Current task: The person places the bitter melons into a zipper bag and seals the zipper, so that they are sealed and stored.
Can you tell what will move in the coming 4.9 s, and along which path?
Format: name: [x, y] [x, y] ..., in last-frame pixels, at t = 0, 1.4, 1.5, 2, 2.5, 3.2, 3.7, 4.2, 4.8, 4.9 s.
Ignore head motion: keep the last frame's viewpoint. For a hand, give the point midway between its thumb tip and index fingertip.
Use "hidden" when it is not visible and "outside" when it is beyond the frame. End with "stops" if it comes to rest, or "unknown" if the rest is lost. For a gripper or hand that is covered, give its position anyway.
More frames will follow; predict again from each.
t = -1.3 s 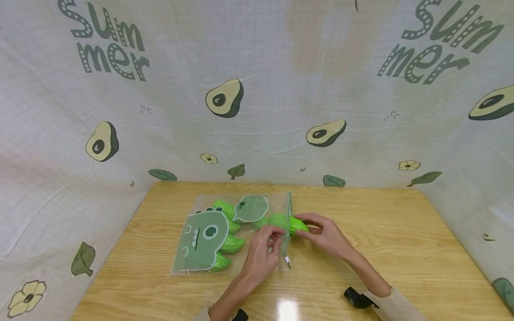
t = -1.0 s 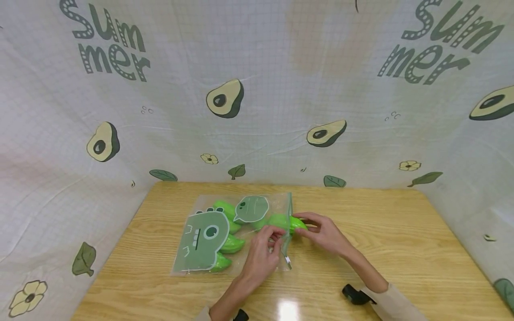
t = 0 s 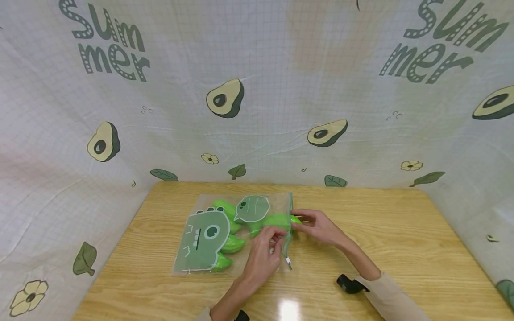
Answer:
green bitter melon: [279, 222] [269, 224] [268, 225] [265, 228] [259, 231] [255, 232] stops
right hand: [294, 222] [286, 221] [285, 221] [282, 223] [279, 224] [274, 222] [273, 223] [273, 224] [285, 223] [287, 223]

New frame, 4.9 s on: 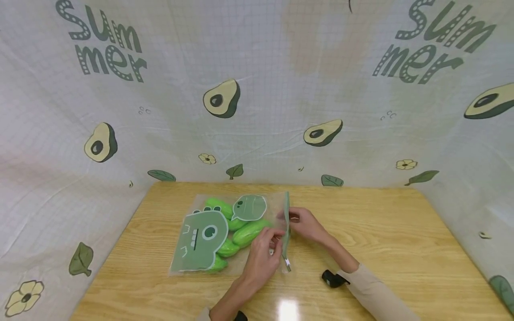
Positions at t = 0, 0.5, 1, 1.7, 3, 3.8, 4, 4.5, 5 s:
left hand: [285, 243] [285, 243] [287, 245] [292, 259] [294, 293] [304, 299] [305, 298] [304, 295] [303, 290]
right hand: [284, 222] [290, 222] [300, 225] [309, 230] [311, 251] [303, 264] [299, 268] [293, 276] [293, 278]

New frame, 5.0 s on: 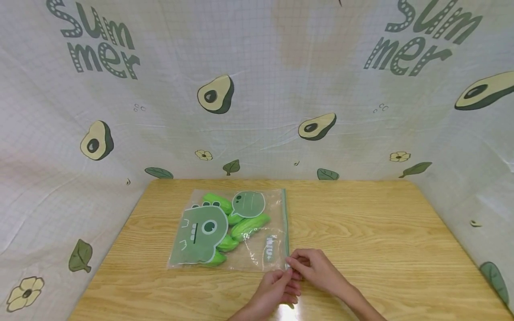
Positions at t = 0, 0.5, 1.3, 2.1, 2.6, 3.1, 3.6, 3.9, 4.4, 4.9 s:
right hand: [289, 269] [290, 267] [291, 261] [290, 252] [290, 248] [290, 243] [289, 239] [288, 235] [288, 231] [287, 227]

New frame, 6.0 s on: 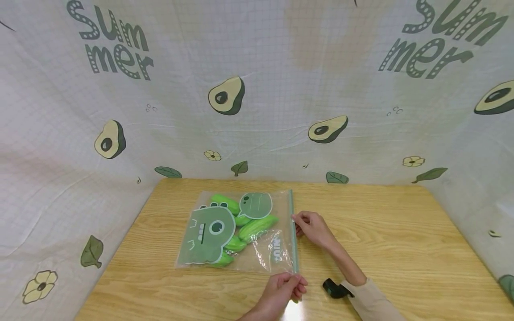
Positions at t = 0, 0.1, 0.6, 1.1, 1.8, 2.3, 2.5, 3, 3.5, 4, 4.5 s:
right hand: [295, 223] [295, 222] [295, 218] [294, 215] [294, 208] [294, 205] [294, 203] [294, 198] [295, 193] [295, 193] unknown

